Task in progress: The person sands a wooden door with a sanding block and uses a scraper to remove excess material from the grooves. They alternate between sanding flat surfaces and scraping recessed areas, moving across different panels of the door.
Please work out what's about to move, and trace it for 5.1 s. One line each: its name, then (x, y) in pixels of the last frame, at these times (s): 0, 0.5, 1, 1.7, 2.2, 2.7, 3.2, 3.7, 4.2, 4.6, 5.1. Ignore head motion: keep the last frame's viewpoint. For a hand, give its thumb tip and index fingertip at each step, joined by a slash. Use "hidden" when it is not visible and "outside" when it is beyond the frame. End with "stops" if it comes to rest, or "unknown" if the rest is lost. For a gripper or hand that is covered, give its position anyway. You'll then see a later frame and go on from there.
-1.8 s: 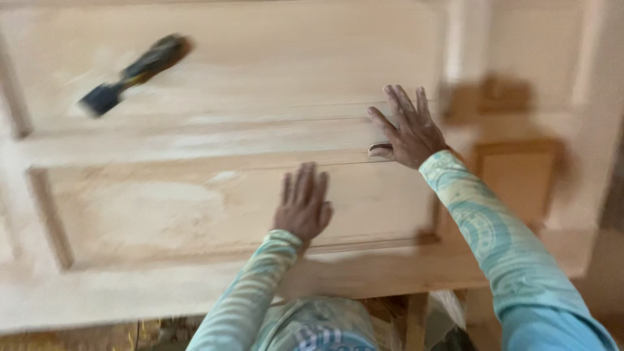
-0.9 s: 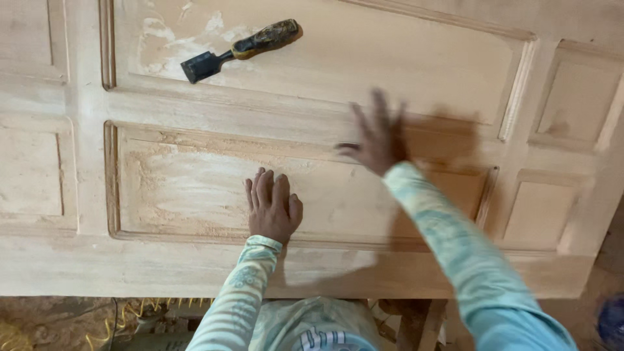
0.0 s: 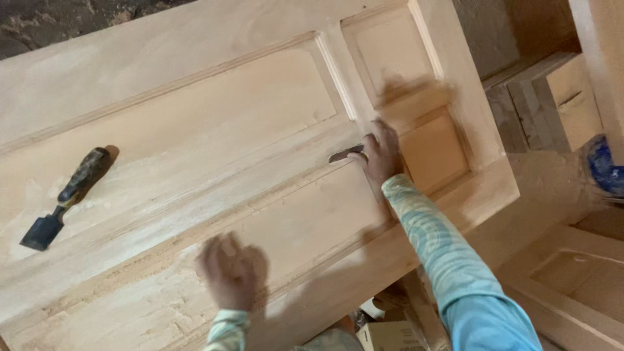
folded maroon sandpaper: (347, 154) (348, 141) (348, 99) (342, 99) (341, 86) (345, 95) (325, 37) (329, 32) (327, 32) (279, 42) (251, 48)
left hand: (239, 250)/(224, 235) (355, 151)/(343, 133) (372, 119)/(351, 101) (260, 121)/(229, 98) (262, 117)/(229, 87) (261, 119)/(230, 89) (260, 117)/(228, 88) (260, 117)/(227, 88) (260, 117)/(227, 87) (260, 116)/(228, 87) (257, 122)/(221, 93)
right hand: (349, 156)/(365, 137) (353, 160)/(356, 148) (365, 146)/(374, 119) (339, 97)/(357, 65) (334, 71)/(347, 46) (343, 93)/(345, 71) (327, 35)/(326, 28) (324, 18)/(328, 15) (317, 29)/(322, 28) (277, 51)/(261, 23) (230, 60)/(209, 11)

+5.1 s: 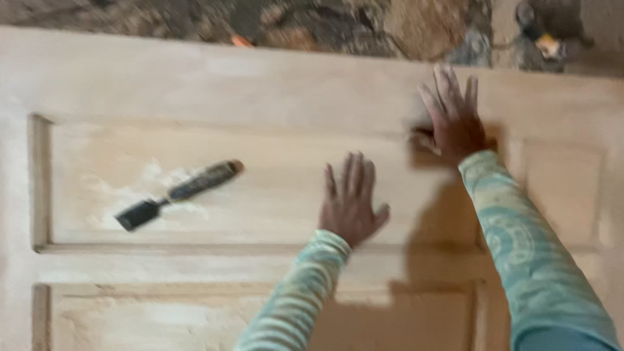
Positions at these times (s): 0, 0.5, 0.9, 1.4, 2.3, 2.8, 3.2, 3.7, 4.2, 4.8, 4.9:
chisel scraper with black and yellow handle: (177, 194) (177, 194) (189, 214) (199, 202) stops
folded maroon sandpaper: (422, 135) (368, 131) (205, 122) (122, 115) (139, 149) (31, 241) (93, 247) (229, 260) (388, 267) (447, 264) (469, 262)
left hand: (386, 208)/(365, 163) (261, 200)/(244, 168) (211, 225)/(206, 200) (25, 217)/outside (17, 216)/outside outside (1, 223)/outside outside (52, 241)/(44, 230) (418, 277)/(419, 244) (434, 269)/(436, 236)
right hand: (392, 135)/(401, 82) (351, 137)/(363, 83) (192, 131)/(184, 81) (110, 126)/(96, 71) (120, 153)/(138, 142) (36, 258)/(25, 235) (68, 293)/(64, 253) (187, 275)/(199, 246) (330, 262)/(342, 242) (451, 282)/(446, 262) (470, 273)/(474, 257)

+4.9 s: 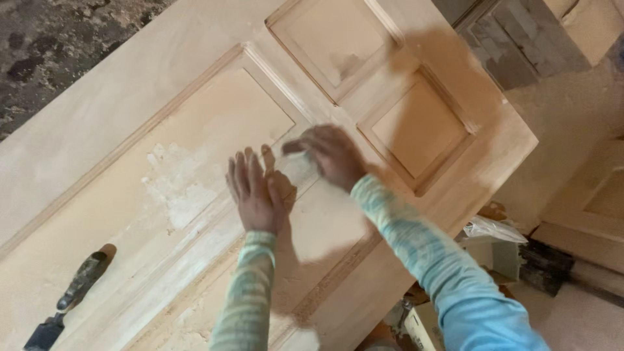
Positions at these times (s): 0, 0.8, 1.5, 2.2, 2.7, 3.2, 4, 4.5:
chisel scraper with black and yellow handle: (66, 303) (66, 303) (66, 303) (66, 303) (66, 303) (66, 303) (69, 295) (297, 263)
folded maroon sandpaper: (296, 148) (355, 161) (402, 183) (365, 130) (383, 165) (423, 185) (476, 340) outside
left hand: (269, 179)/(252, 154) (279, 159)/(259, 136) (284, 162)/(263, 138) (285, 161)/(265, 138) (287, 156)/(266, 136) (285, 161)/(267, 138) (91, 289)/(60, 290) (288, 268)/(283, 258)
right hand: (306, 155)/(295, 142) (347, 157)/(366, 141) (406, 180)/(400, 169) (378, 158)/(369, 135) (385, 170)/(384, 159) (422, 196)/(422, 188) outside/(482, 345) outside

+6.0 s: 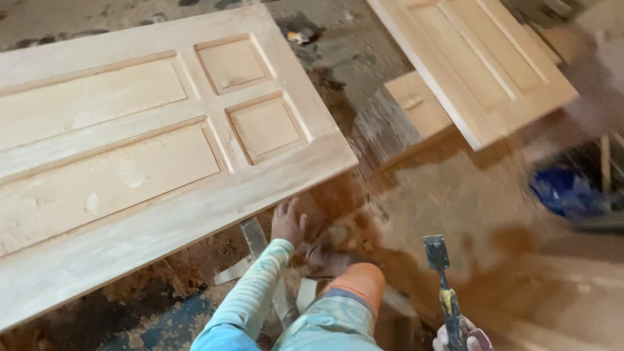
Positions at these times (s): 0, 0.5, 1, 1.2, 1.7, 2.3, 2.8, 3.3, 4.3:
chisel scraper with black and yellow handle: (448, 297) (388, 142) (320, 100) (281, 78) (215, 88) (218, 85) (279, 125) (287, 148) (276, 138)
folded maroon sandpaper: (478, 339) (416, 154) (345, 99) (312, 94) (238, 83) (233, 82) stops
left hand: (304, 216)/(295, 198) (287, 153)/(270, 146) (238, 168)/(216, 178) (216, 181)/(198, 204) (209, 181)/(192, 203) (213, 183)/(195, 204) stops
right hand: (460, 311)/(450, 293) (413, 152)/(401, 148) (341, 107)/(332, 104) (298, 88)/(297, 86) (231, 91)/(219, 82) (222, 90)/(212, 84) (283, 123)/(276, 128) (290, 145)/(282, 150) (278, 134)/(269, 142)

